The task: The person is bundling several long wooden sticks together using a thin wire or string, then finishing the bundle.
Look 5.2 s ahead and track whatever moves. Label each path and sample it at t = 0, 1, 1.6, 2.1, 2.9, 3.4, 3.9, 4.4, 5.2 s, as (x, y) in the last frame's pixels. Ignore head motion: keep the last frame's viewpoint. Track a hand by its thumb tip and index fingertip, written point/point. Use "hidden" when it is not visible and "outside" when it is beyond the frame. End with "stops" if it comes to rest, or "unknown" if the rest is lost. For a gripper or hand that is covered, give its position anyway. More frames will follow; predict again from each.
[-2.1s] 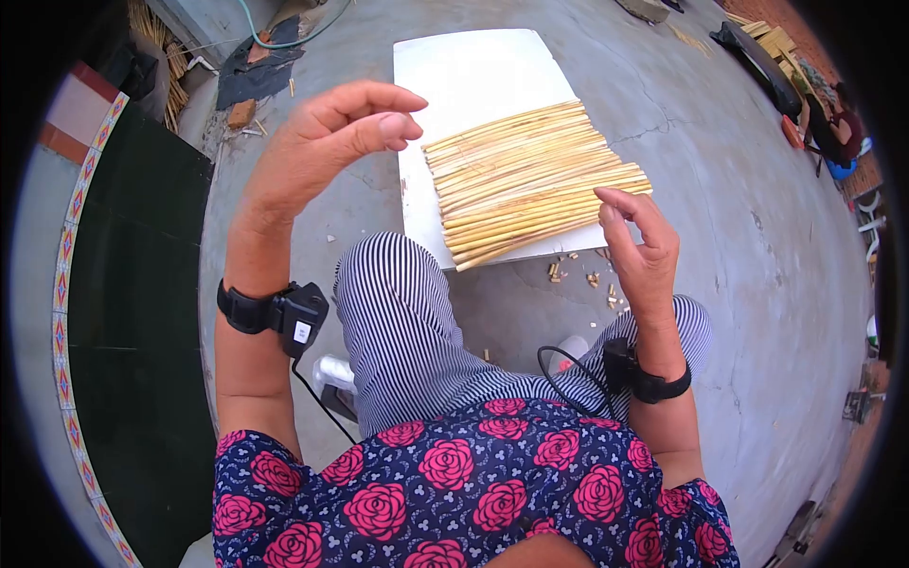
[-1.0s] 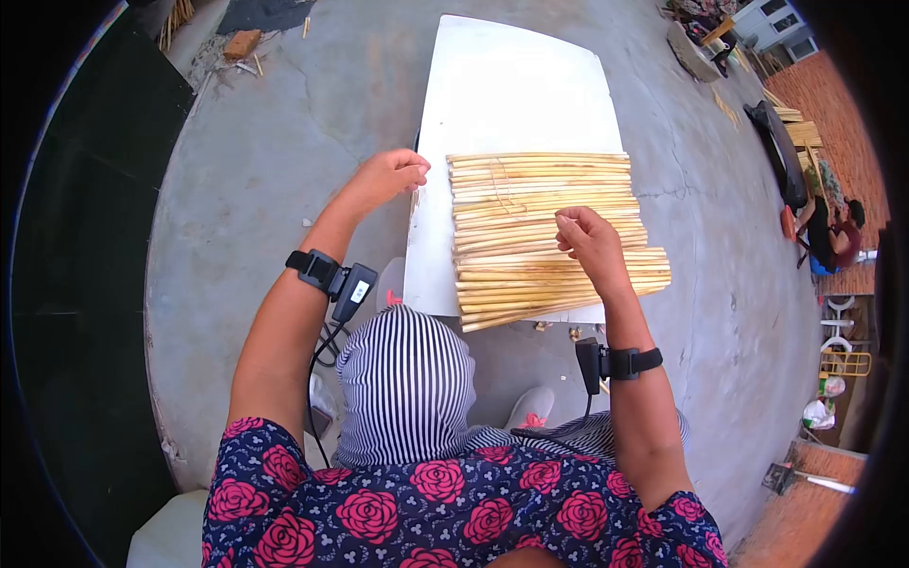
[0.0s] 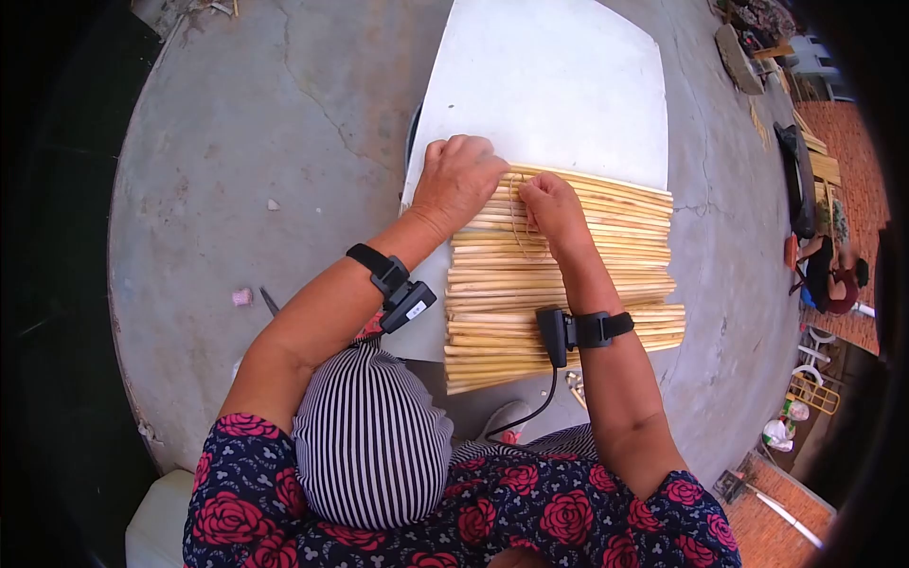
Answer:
right hand: (521, 185)/(523, 197) (534, 196)/(536, 205) (524, 205)/(524, 191) (520, 202)/(518, 191) (521, 192)/(513, 194) (521, 193)/(517, 192) (522, 197)/(522, 194) (520, 195)/(521, 196) (521, 205)/(515, 192)

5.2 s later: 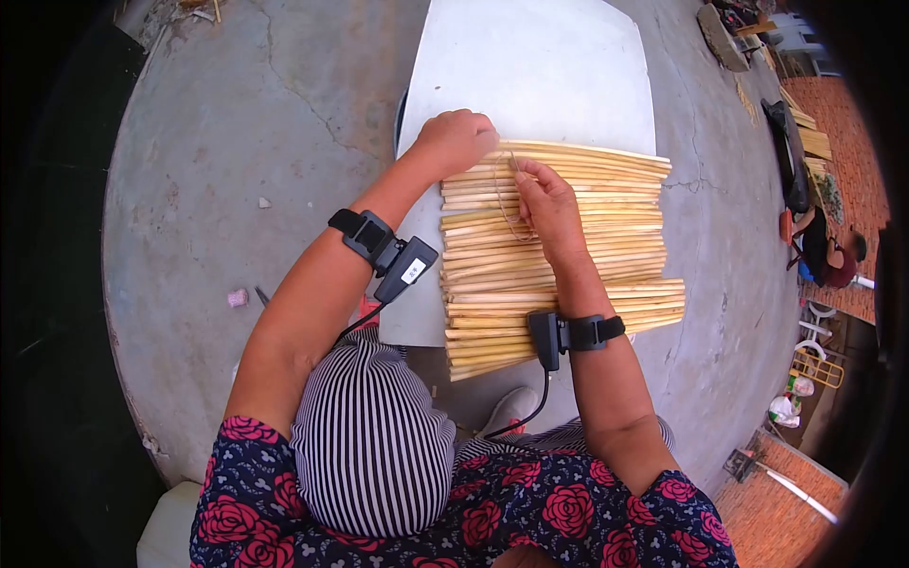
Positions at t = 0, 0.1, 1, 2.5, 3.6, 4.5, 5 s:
left hand: (491, 138)/(486, 139) (492, 134)/(488, 138) (486, 134)/(483, 135) (482, 152)/(478, 147) (480, 156)/(476, 147) (454, 152)/(443, 132) (217, 305)/(228, 298)
right hand: (517, 176)/(510, 166) (517, 176)/(509, 164) (512, 173)/(506, 164) (504, 165)/(503, 174) (585, 196)/(580, 198) (765, 487)/(764, 476) (558, 449)/(556, 446)

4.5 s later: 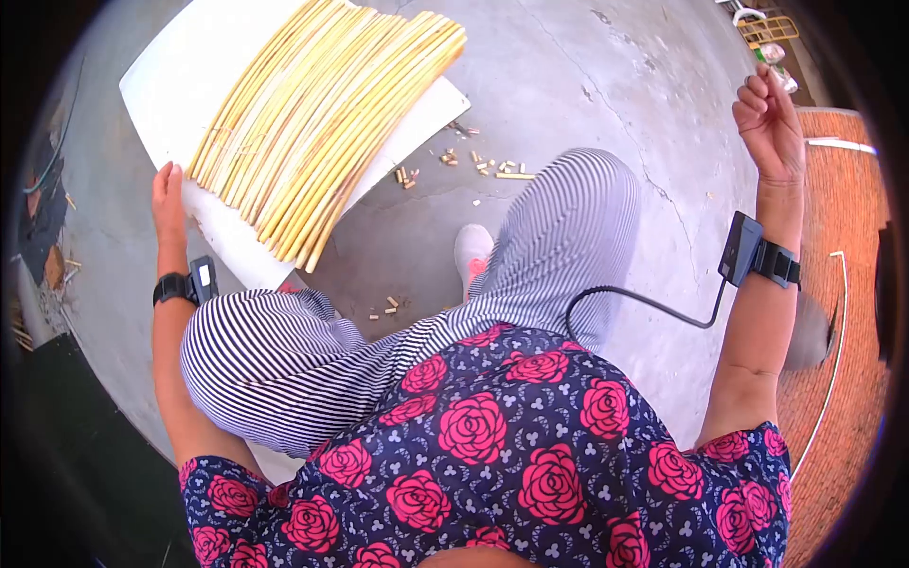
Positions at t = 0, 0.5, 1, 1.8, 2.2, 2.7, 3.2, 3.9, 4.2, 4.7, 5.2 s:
red-handled pliers: hidden hidden hidden (678, 102) hidden (131, 114) (136, 120) (134, 129) (135, 136) (96, 79) (142, 67)
thin wire with string: (204, 153) (204, 153) (204, 153) (204, 153) (204, 153) (204, 153) (204, 153) (199, 156) (195, 159) (129, 116) (134, 121)
left hand: (176, 163)/(175, 159) (201, 388)/(206, 377) (264, 409)/(268, 402) (162, 249)/(169, 242) (179, 157)/(174, 161) (169, 161)/(159, 160) (168, 162)/(157, 159) (165, 163)/(158, 162) (166, 164)/(163, 160) (169, 166)/(168, 162) (164, 171)/(161, 160)
right hand: (770, 79)/(751, 66) (563, 249)/(562, 249) (543, 234)/(542, 233) (705, 116)/(687, 107) outside (196, 82)/(206, 69) (195, 87)/(205, 76) (190, 103)/(207, 83) (187, 114)/(202, 94) (126, 62)/(156, 37) (171, 63)/(194, 49)

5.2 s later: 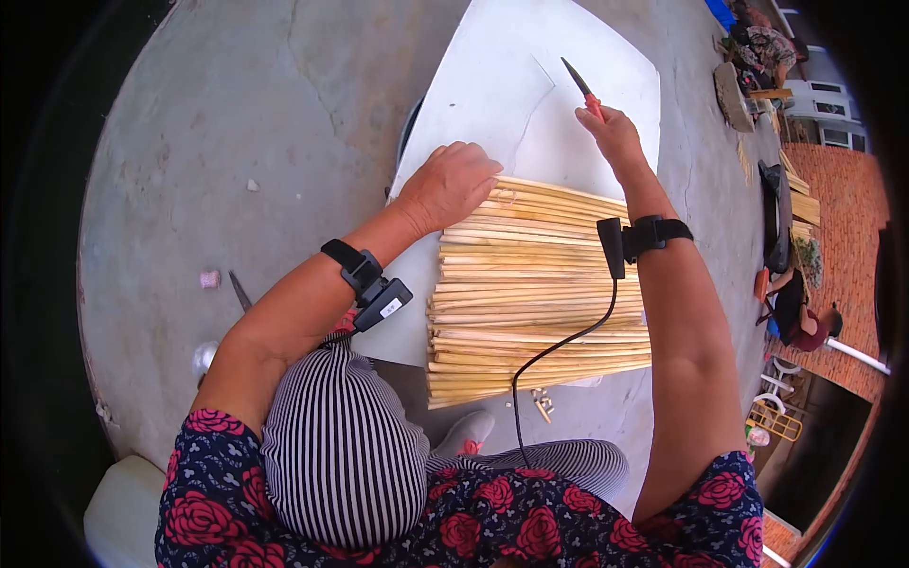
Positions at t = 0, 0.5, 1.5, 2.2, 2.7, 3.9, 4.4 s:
red-handled pliers: (591, 99) (635, 142) (518, 401) stops
left hand: (488, 181)/(495, 168) (485, 179)/(491, 168) (485, 173)/(491, 166) (483, 180)/(492, 172) (476, 164)/(491, 147) (499, 219)/(517, 190) (519, 280)/(544, 236)
right hand: (577, 110)/(586, 124) (634, 145)/(623, 153) (657, 364)/(654, 363) (528, 117)/(534, 127) (574, 145)/(579, 136) (568, 335)/(575, 318) (567, 324)/(570, 311)

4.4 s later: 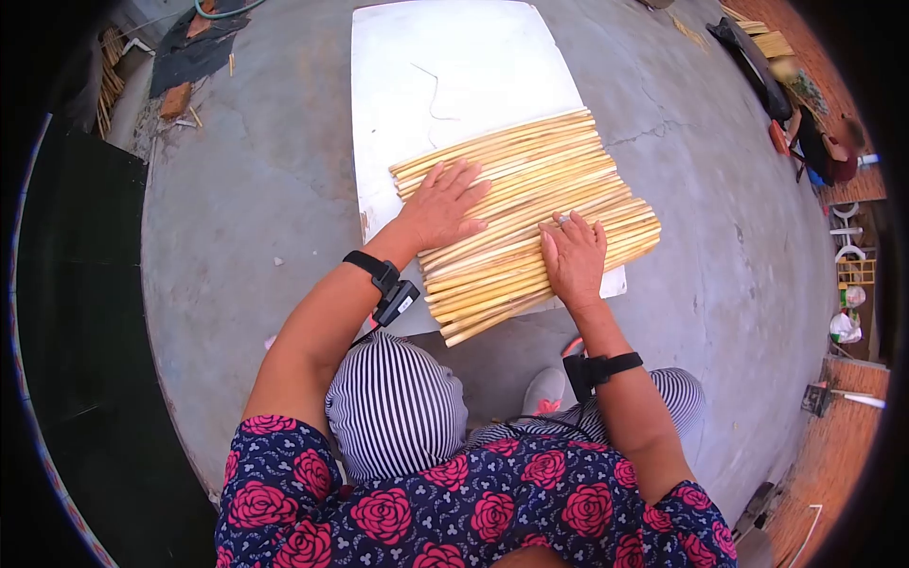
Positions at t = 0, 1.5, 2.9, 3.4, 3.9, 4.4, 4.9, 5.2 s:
bundle of long wooden sticks: (517, 217) (574, 397) (538, 255) (544, 260) (543, 256) (547, 259) (552, 262) (544, 253)
left hand: (484, 223)/(486, 181) (318, 420)/(317, 393) (504, 357)/(512, 277) (510, 341)/(495, 270) (506, 333)/(495, 264) (508, 329)/(496, 265) (523, 327)/(539, 254) (518, 344)/(556, 282)
right hand: (544, 237)/(545, 227) (701, 410)/(679, 368) (680, 318)/(670, 305) (629, 317)/(622, 307) (610, 306)/(606, 287) (584, 308)/(585, 279) (586, 307)/(586, 280) (581, 301)/(582, 275)

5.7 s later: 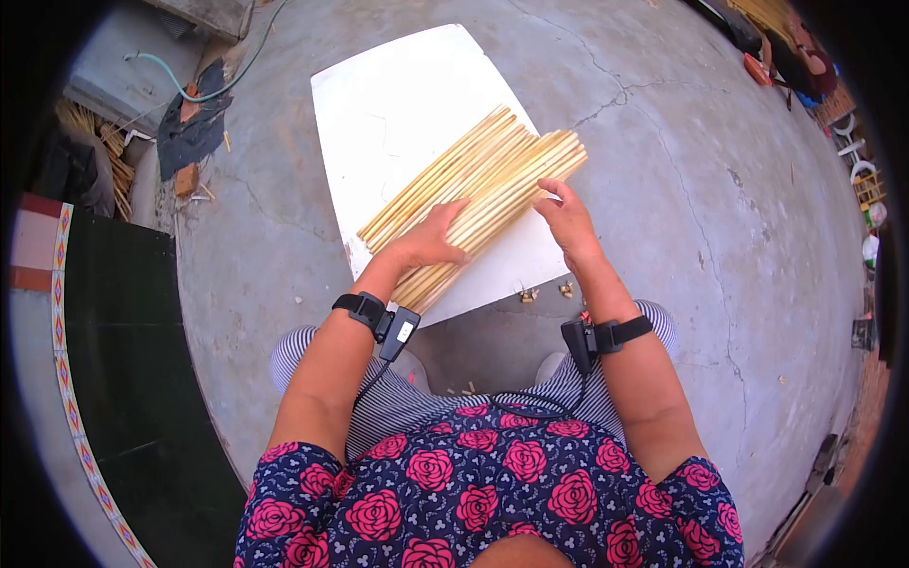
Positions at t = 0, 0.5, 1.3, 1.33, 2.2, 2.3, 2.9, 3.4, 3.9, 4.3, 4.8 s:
bundle of long wooden sticks: (472, 203) (462, 197) (472, 209) (471, 208) (480, 195) (481, 196) (482, 170) (503, 166) (462, 123) (442, 133) (419, 124)
left hand: (466, 259)/(465, 201) (453, 239)/(445, 187) (464, 229)/(446, 199) (462, 227)/(448, 200) (478, 226)/(450, 182) (483, 239)/(450, 180) (469, 182)/(458, 159) (477, 183)/(485, 158) (482, 170)/(417, 99) (463, 193)/(409, 138) (444, 142)/(342, 91)
right hand: (533, 201)/(538, 185) (529, 203)/(532, 189) (526, 203)/(537, 206) (524, 203)/(534, 206) (491, 196)/(488, 207) (491, 194)/(487, 205) (508, 163)/(524, 151) (539, 146)/(518, 132) (466, 178)/(501, 91) (444, 204)/(464, 129) (445, 217)/(459, 120)

